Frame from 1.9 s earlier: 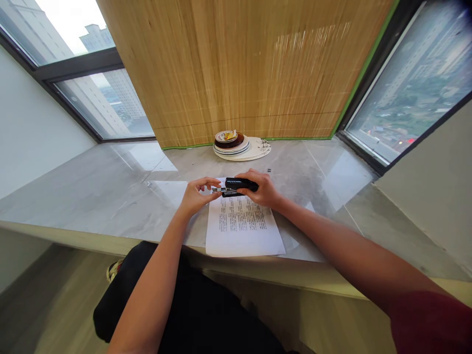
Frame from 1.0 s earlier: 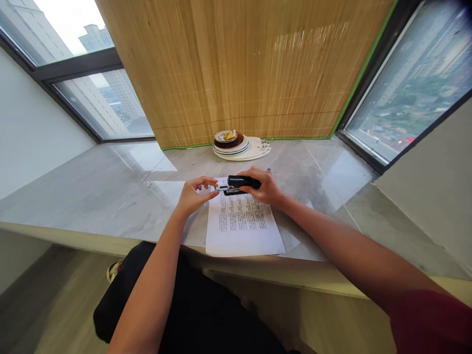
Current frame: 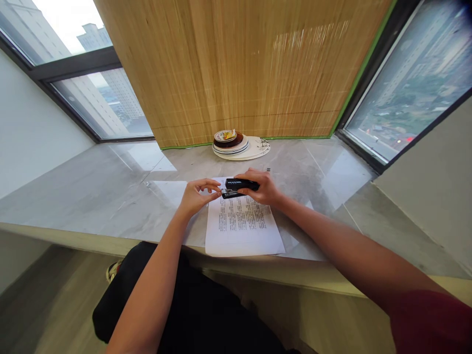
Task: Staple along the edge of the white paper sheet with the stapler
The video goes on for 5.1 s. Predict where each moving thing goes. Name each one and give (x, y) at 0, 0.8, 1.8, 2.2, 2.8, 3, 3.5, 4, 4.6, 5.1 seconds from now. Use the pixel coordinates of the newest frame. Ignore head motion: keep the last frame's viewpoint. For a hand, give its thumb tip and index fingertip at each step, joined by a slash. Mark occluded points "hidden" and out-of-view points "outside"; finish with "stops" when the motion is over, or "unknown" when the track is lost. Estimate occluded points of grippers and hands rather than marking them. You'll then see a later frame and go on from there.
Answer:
black stapler: (240, 186) (238, 188) (292, 193) (277, 200) (267, 205) (266, 207) (265, 208) (275, 203) (221, 191) (257, 194)
white printed paper sheets: (243, 218) (243, 218) (237, 210) (237, 209) (234, 210) (234, 210) (234, 210) (233, 210) (233, 215) (266, 214)
left hand: (222, 193)/(219, 185) (227, 194)/(221, 189) (242, 217)/(246, 200) (241, 217)/(247, 203) (242, 229)/(259, 221) (242, 229)/(259, 222) (242, 230)/(259, 221) (240, 232)/(256, 218) (202, 184)/(207, 188) (198, 182)/(204, 186)
right hand: (238, 189)/(234, 180) (235, 191)/(231, 181) (287, 196)/(276, 186) (273, 208)/(262, 197) (260, 206)/(249, 203) (260, 207)/(248, 203) (259, 209)/(248, 206) (275, 211)/(274, 206) (222, 197)/(226, 195) (264, 175)/(265, 176)

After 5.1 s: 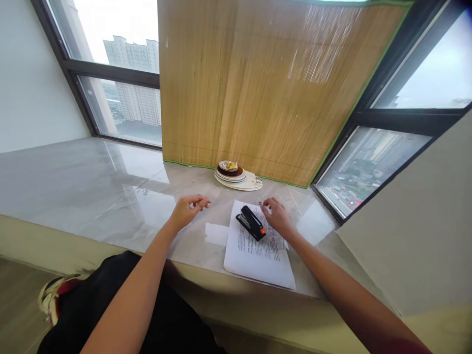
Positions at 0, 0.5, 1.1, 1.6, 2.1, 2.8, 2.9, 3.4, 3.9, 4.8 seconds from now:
black stapler: (251, 223) (213, 217) (202, 218) (202, 218) (225, 213) (225, 214) (226, 215) (222, 210) (229, 205) (227, 208)
white printed paper sheets: (257, 243) (216, 236) (205, 238) (230, 241) (234, 239) stops
left hand: (209, 201)/(211, 205) (185, 186)/(189, 189) (180, 186)/(185, 191) (213, 230)/(216, 212) (213, 229)/(216, 214) (213, 221)/(214, 215) (213, 221)/(214, 215) (203, 199)/(210, 204) (205, 207)/(210, 204) (229, 211)/(233, 208)
right hand: (260, 207)/(259, 209) (219, 207)/(222, 197) (207, 211)/(201, 205) (232, 208)/(230, 211) (229, 220)/(227, 212) (241, 209)/(250, 219) (240, 206)/(245, 216) (228, 214)/(222, 212) (232, 209)/(228, 203) (223, 217)/(221, 219)

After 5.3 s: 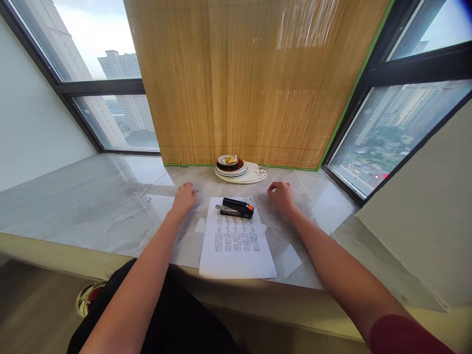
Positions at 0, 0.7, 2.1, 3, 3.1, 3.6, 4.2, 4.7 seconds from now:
black stapler: (236, 207) (235, 208) (234, 213) (247, 209) (258, 210) (250, 213) (206, 212) (232, 214)
white printed paper sheets: (236, 237) (236, 237) (236, 237) (255, 240) (265, 241) (255, 240) (205, 238) (234, 239)
left hand: (201, 188)/(197, 185) (207, 200)/(211, 201) (225, 214)/(222, 205) (205, 210)/(208, 209) (205, 210)/(207, 208) (194, 205)/(199, 205) (169, 199)/(178, 195) (218, 218)/(220, 206)
right hand: (269, 190)/(267, 191) (237, 199)/(235, 195) (232, 219)/(227, 206) (246, 215)/(243, 205) (258, 210)/(256, 203) (245, 202)/(244, 197) (208, 205)/(207, 196) (234, 192)/(230, 193)

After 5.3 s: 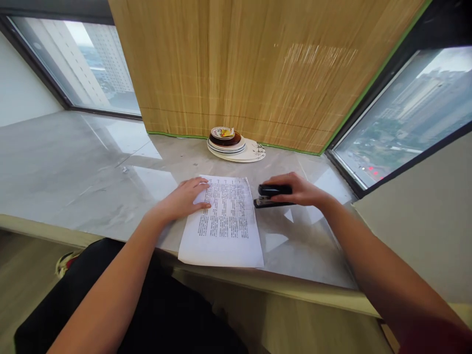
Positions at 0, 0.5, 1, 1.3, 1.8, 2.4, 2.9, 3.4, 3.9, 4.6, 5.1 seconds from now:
black stapler: (275, 195) (272, 217) (261, 215) (259, 218) (259, 219) (255, 222) (257, 221) (259, 218) (258, 221) (260, 218) (252, 221)
left hand: (211, 206)/(213, 189) (243, 236)/(248, 209) (251, 243)/(252, 213) (251, 242)/(252, 209) stops
right hand: (270, 200)/(260, 188) (272, 227)/(256, 217) (254, 223)/(249, 214) (252, 224)/(245, 219) (251, 225)/(244, 220) (250, 226)/(250, 224) (250, 227)/(242, 222) (248, 227)/(251, 225) (248, 226)/(251, 227) (248, 225)/(252, 224) (243, 214)/(252, 223)

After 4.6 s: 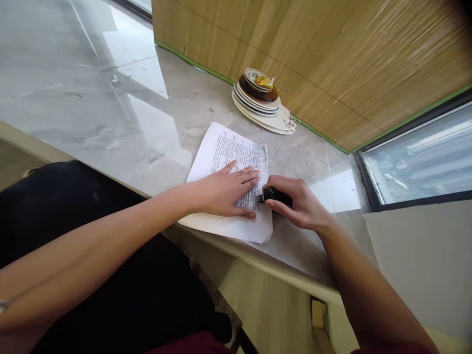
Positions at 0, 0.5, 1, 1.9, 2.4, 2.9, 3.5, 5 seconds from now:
black stapler: (277, 197) (263, 196) (256, 182) (279, 200) (292, 202) (315, 196) (324, 204) (322, 192)
left hand: (257, 217)/(264, 182) (257, 218)/(265, 182) (256, 220)/(264, 179) (255, 219)/(259, 177) (251, 207)/(259, 180) (250, 203)/(254, 203) (251, 198)/(246, 207) (251, 196)/(248, 205)
right hand: (267, 201)/(267, 201) (261, 186)/(266, 199) (261, 184)/(258, 185) (269, 205)/(275, 202) (280, 206)/(284, 201) (310, 205)/(308, 200) (315, 215)/(311, 203) (321, 198)/(313, 194)

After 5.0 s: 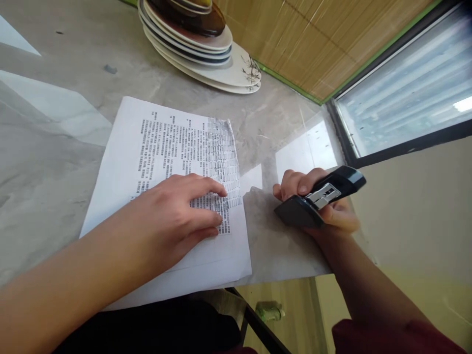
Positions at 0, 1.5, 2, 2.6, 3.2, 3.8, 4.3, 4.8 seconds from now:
black stapler: (319, 198) (293, 196) (291, 195) (189, 169) (178, 167) (175, 170) (174, 172) (178, 183)
white printed paper sheets: (171, 197) (171, 197) (171, 197) (154, 219) (149, 227) (149, 227) (149, 227) (164, 228)
left hand: (216, 221)/(217, 229) (216, 220)/(217, 229) (213, 224)/(221, 209) (125, 153)/(143, 142) (107, 142)/(123, 137) (108, 149)/(123, 136) (113, 151)/(127, 137) (149, 204)/(167, 167)
right hand: (321, 212)/(304, 198) (307, 202)/(292, 200) (286, 211)/(285, 193) (174, 186)/(182, 153) (215, 181)/(189, 152) (213, 176)/(193, 152) (208, 178)/(195, 159) (195, 186)/(187, 161)

